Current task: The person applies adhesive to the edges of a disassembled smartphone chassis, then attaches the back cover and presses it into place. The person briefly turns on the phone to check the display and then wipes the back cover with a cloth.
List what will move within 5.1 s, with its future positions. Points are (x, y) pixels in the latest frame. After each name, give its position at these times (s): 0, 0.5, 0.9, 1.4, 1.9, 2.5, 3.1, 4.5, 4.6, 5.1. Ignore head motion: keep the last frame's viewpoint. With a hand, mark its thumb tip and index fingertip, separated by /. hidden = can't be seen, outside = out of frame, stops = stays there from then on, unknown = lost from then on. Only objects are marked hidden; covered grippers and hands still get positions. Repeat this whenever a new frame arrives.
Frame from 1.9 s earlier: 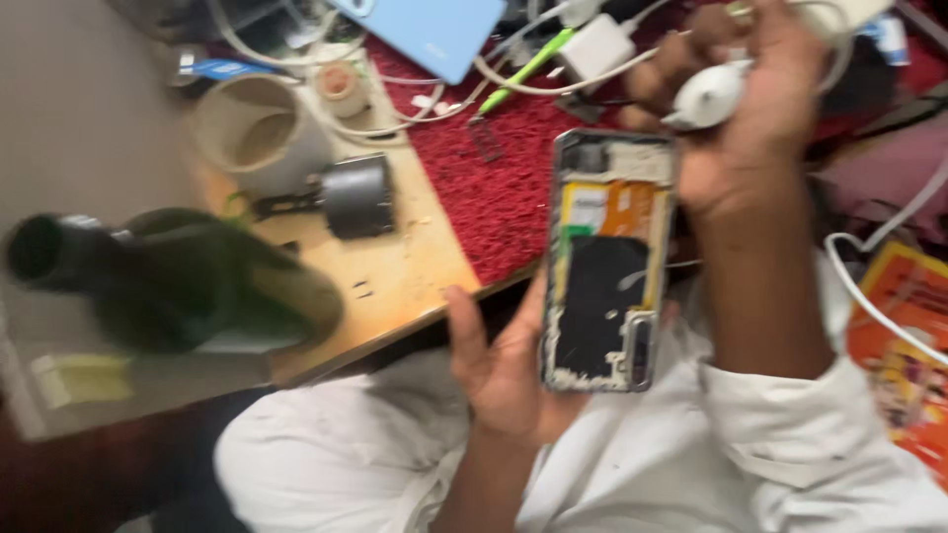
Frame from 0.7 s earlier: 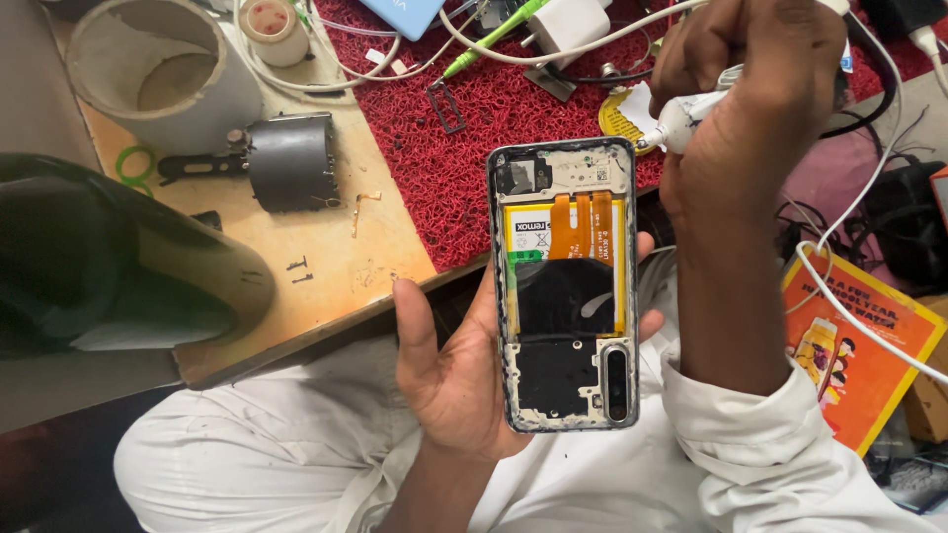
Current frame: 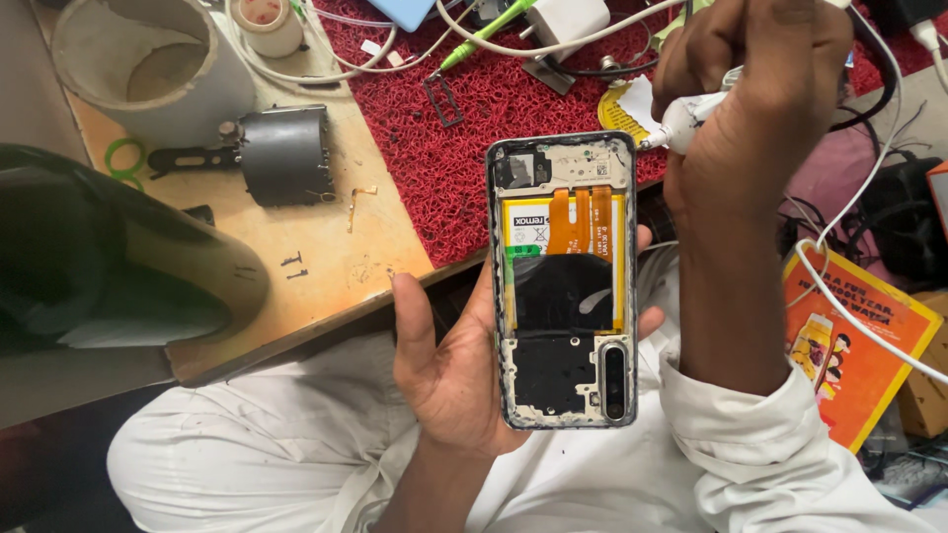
opened smartphone chassis: (561, 278) (559, 278) (552, 279) (551, 278) (547, 270) (551, 271) (539, 265) (540, 263) (538, 261) (531, 256)
white glue tube: (690, 118) (684, 134) (678, 147) (671, 165) (666, 180) (672, 193) (661, 218) (662, 247) (660, 250) (650, 263)
right hand: outside/(718, 93) outside/(714, 111) (786, 7)/(708, 125) (764, 28)/(690, 141) (766, 48)/(694, 167) (775, 60)/(701, 179) (767, 96)/(696, 211) (759, 123)/(693, 236) (756, 130)/(689, 241) (738, 149)/(679, 254)

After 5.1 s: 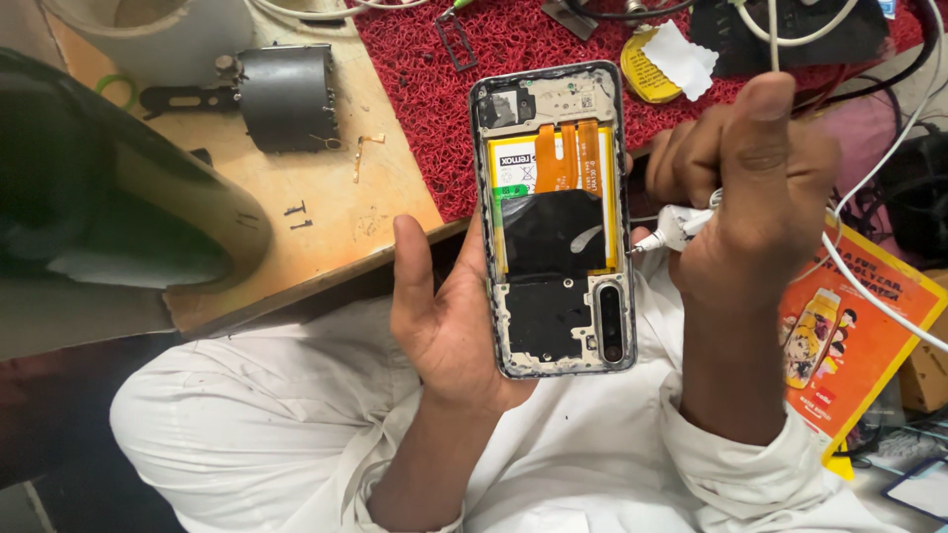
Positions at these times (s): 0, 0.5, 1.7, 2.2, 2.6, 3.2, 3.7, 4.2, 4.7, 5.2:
opened smartphone chassis: (554, 219) (548, 220) (536, 218) (557, 241) (561, 239) (565, 160) (552, 163) (552, 169) (547, 165) (534, 162)
white glue tube: (681, 227) (674, 246) (674, 284) (658, 299) (673, 279) (699, 245) (692, 227) (684, 223) (680, 243) (676, 251)
left hand: (391, 227)/(541, 174) (387, 227)/(541, 167) (371, 217)/(524, 128) (390, 160)/(595, 77) (429, 131)/(620, 62) (415, 169)/(554, 87) (406, 166)/(542, 88) (406, 168)/(544, 91) (401, 168)/(536, 89) (390, 169)/(523, 88)
right hand: (791, 98)/(710, 219) (771, 119)/(700, 235) (771, 171)/(704, 274) (699, 177)/(668, 243) (660, 184)/(641, 233) (804, 138)/(715, 227) (800, 115)/(710, 209) (793, 112)/(704, 206) (776, 135)/(699, 229) (767, 149)/(697, 236)

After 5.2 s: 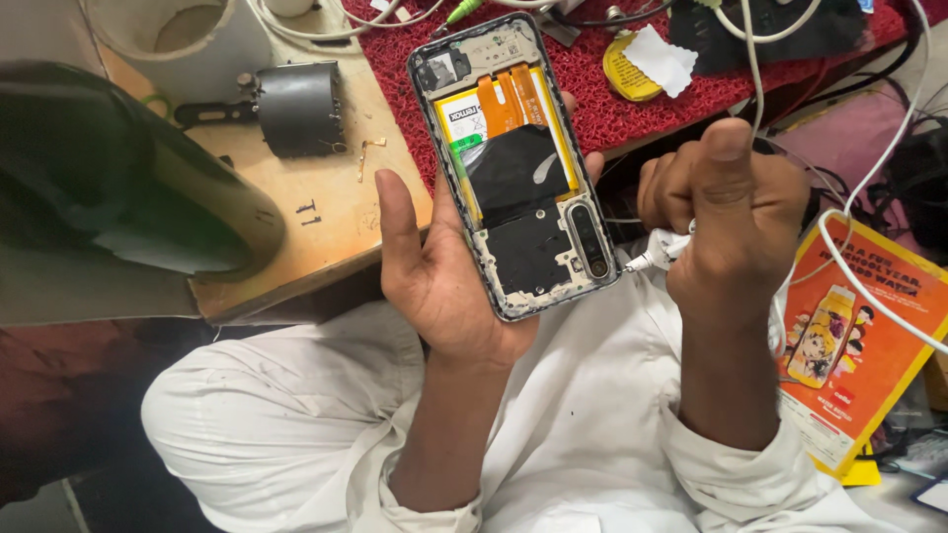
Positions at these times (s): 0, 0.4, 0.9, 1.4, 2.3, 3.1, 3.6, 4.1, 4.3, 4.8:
opened smartphone chassis: (512, 167) (502, 166) (487, 173) (480, 175) (468, 176) (463, 177) (461, 178) (451, 179) (448, 179) (500, 177)
white glue tube: (665, 249) (658, 248) (650, 244) (639, 248) (636, 250) (623, 263) (619, 267) (582, 286) (575, 287) (705, 235)
left hand: (371, 181)/(499, 98) (368, 189)/(478, 121) (363, 201)/(467, 135) (375, 211)/(460, 145) (380, 227)/(439, 150) (377, 238)/(422, 150) (381, 242)/(420, 156) (376, 243)/(423, 165) (373, 241)/(422, 161) (362, 218)/(473, 116)
right hand: (743, 135)/(688, 233) (735, 143)/(684, 236) (727, 139)/(675, 237) (716, 152)/(666, 241) (733, 157)/(666, 243) (709, 179)/(653, 257) (703, 188)/(644, 265) (660, 222)/(616, 283) (644, 222)/(609, 284) (838, 141)/(741, 224)

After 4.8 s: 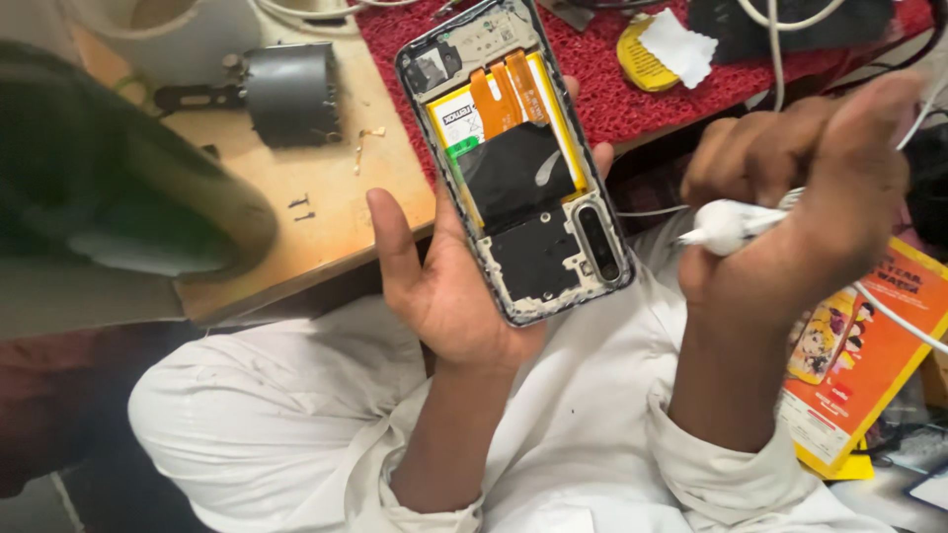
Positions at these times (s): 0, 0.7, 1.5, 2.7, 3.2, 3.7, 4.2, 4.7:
opened smartphone chassis: (514, 155) (538, 151) (433, 197) (469, 187) (460, 183) (409, 178) (413, 181) (416, 187)
white glue tube: (733, 225) (732, 201) outside outside outside outside outside outside
left hand: (362, 198)/(486, 86) (384, 192)/(528, 107) (267, 218)/(394, 99) (269, 221)/(435, 81) (282, 219)/(424, 105) (258, 226)/(360, 106) (293, 215)/(367, 110) (304, 211)/(369, 113)
right hand: (901, 126)/(775, 214) (920, 74)/(772, 193) outside outside outside outside outside (330, 4)/outside

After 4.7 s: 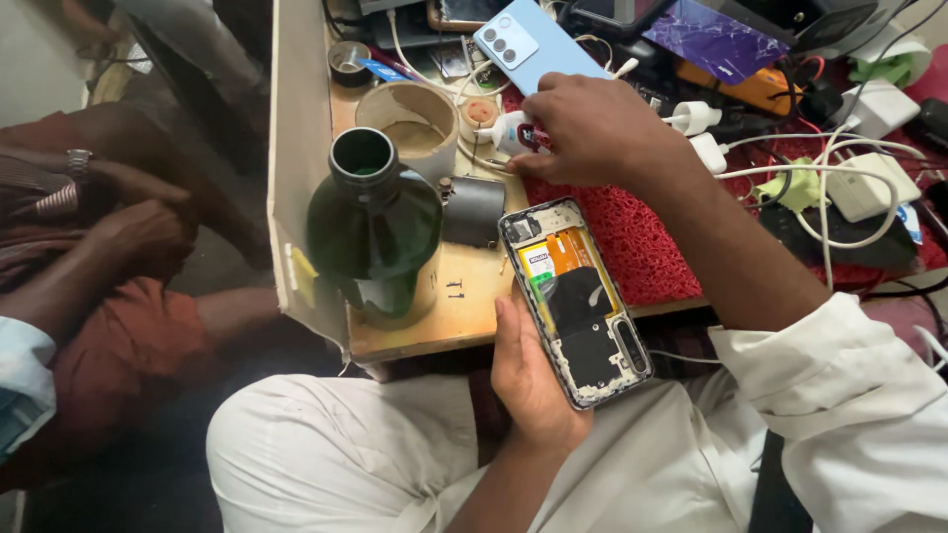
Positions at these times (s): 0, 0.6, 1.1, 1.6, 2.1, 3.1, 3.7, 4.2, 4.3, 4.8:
opened smartphone chassis: (575, 302) (579, 291) (591, 303) (606, 314) (601, 308) (584, 295) (584, 315) (581, 314) (577, 314) (577, 323)
white glue tube: (512, 133) (498, 150) stops
green phone back cover with black inner side: (773, 492) (773, 492) (773, 492) (773, 492) (773, 492) (773, 492) outside (816, 522) (813, 516) (802, 500)
left hand: (494, 300)/(548, 246) (489, 310)/(556, 245) (491, 302)/(574, 251) (498, 299)/(592, 256) (494, 298)/(587, 259) (489, 300)/(561, 256) (503, 319)/(544, 264) (471, 309)/(565, 267) (471, 309)/(565, 269) (480, 313)/(569, 271)
right hand: (516, 168)/(542, 121) (618, 407)/(704, 268) (669, 113)/(679, 53) (541, 122)/(573, 44) (537, 119)/(574, 48) (831, 280)/(850, 219) outside/(810, 488) (813, 503)/(822, 468) (808, 501)/(822, 465) outside/(803, 452)

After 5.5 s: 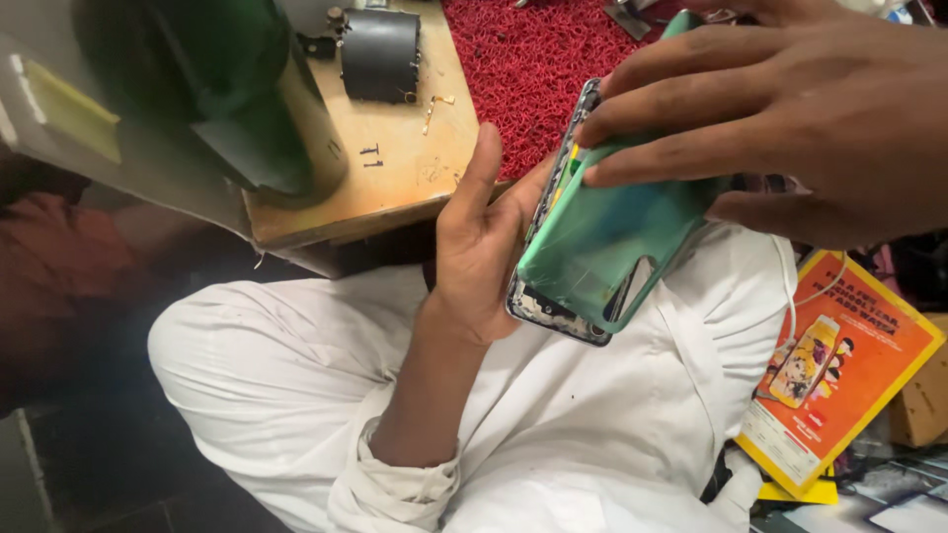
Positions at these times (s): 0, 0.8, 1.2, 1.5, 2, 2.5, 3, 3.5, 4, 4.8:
opened smartphone chassis: (570, 222) (560, 210) (592, 208) (570, 201) (557, 207) (560, 215) (607, 218) (648, 219) (681, 229) (786, 162)
green phone back cover with black inner side: (630, 200) (608, 212) (708, 154) (620, 213) (600, 222) (595, 227) (609, 216) (663, 208) (701, 220) (791, 164)
left hand: (476, 132)/(610, 142) (484, 135)/(610, 149) (483, 134)/(612, 157) (484, 133)/(603, 151) (488, 139)/(603, 160) (503, 146)/(609, 172) (597, 215)/(632, 162) (625, 234)/(642, 152) (647, 264)/(664, 180) (635, 271)/(663, 207)
right hand: (730, 215)/(598, 172) (697, 236)/(576, 207) (701, 232)/(594, 189) (711, 234)/(594, 193) (690, 244)/(576, 216) (686, 245)/(570, 229) (704, 233)/(609, 157) (740, 159)/(715, 134) (756, 159)/(743, 122) (921, 130)/(894, 129)

